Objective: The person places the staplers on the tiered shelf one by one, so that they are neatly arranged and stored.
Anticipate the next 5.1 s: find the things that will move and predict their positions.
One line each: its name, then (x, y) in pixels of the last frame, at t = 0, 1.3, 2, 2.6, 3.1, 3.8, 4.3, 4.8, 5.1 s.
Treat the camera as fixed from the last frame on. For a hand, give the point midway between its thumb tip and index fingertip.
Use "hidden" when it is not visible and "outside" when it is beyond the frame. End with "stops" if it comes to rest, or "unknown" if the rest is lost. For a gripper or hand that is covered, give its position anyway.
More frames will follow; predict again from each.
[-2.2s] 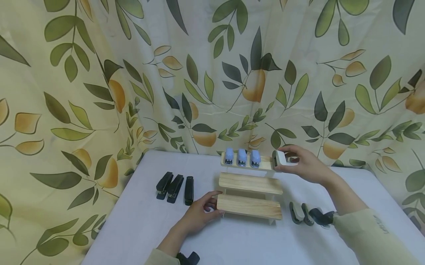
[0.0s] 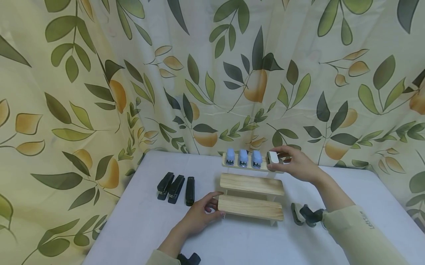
right hand: (276, 159) (276, 158) (277, 157) (283, 159) (290, 167) (297, 178) (299, 187) (301, 203) (301, 207)

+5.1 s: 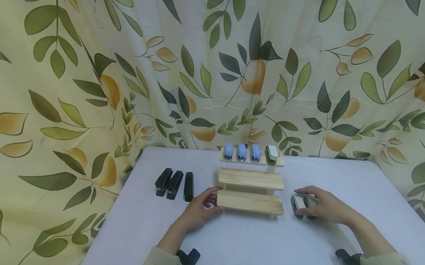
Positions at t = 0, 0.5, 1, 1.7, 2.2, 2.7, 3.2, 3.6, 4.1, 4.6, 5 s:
cream white mini stapler: (298, 206) (299, 205) (299, 206) (301, 200) (301, 195) (301, 191) (295, 188) (286, 187) (271, 187) (258, 185) (250, 182)
right hand: (301, 201) (302, 205) (302, 205) (304, 198) (304, 194) (304, 189) (298, 186) (290, 185) (274, 187) (261, 185) (253, 183)

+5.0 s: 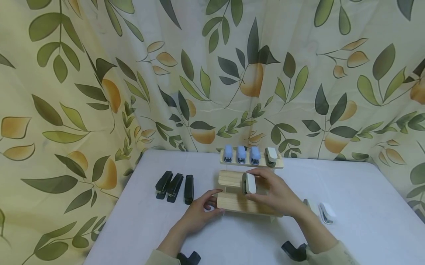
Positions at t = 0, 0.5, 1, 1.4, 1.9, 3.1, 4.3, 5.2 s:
cream white mini stapler: (249, 184) (241, 181) (236, 180) (234, 178) stops
right hand: (253, 185) (246, 181) (240, 179) (239, 177) (237, 175) (248, 178) (292, 192) (312, 199)

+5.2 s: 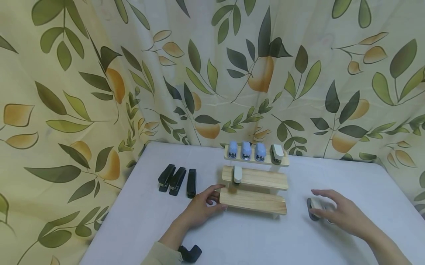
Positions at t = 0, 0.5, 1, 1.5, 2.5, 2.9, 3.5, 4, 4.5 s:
cream white mini stapler: (314, 208) (314, 208) (315, 208) (315, 208) (311, 204) (308, 199) (304, 191) (296, 187) (283, 184)
right hand: (317, 199) (318, 202) (317, 205) (317, 206) (312, 202) (309, 197) (305, 188) (298, 185) (285, 182)

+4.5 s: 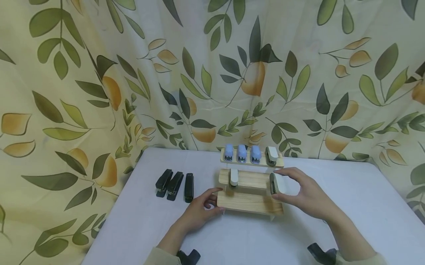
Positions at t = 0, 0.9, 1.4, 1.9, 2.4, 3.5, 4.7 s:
cream white mini stapler: (277, 184) (260, 181) (255, 180) stops
right hand: (280, 183) (263, 181) (258, 180) (258, 178) (256, 177) (257, 176) (277, 182)

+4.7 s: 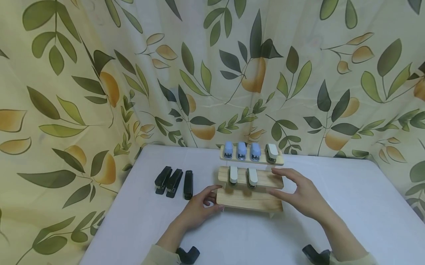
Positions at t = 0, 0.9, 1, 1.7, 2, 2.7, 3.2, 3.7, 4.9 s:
right hand: (277, 179) (300, 187) (302, 187) (314, 194) (319, 197) (327, 201) (330, 203) stops

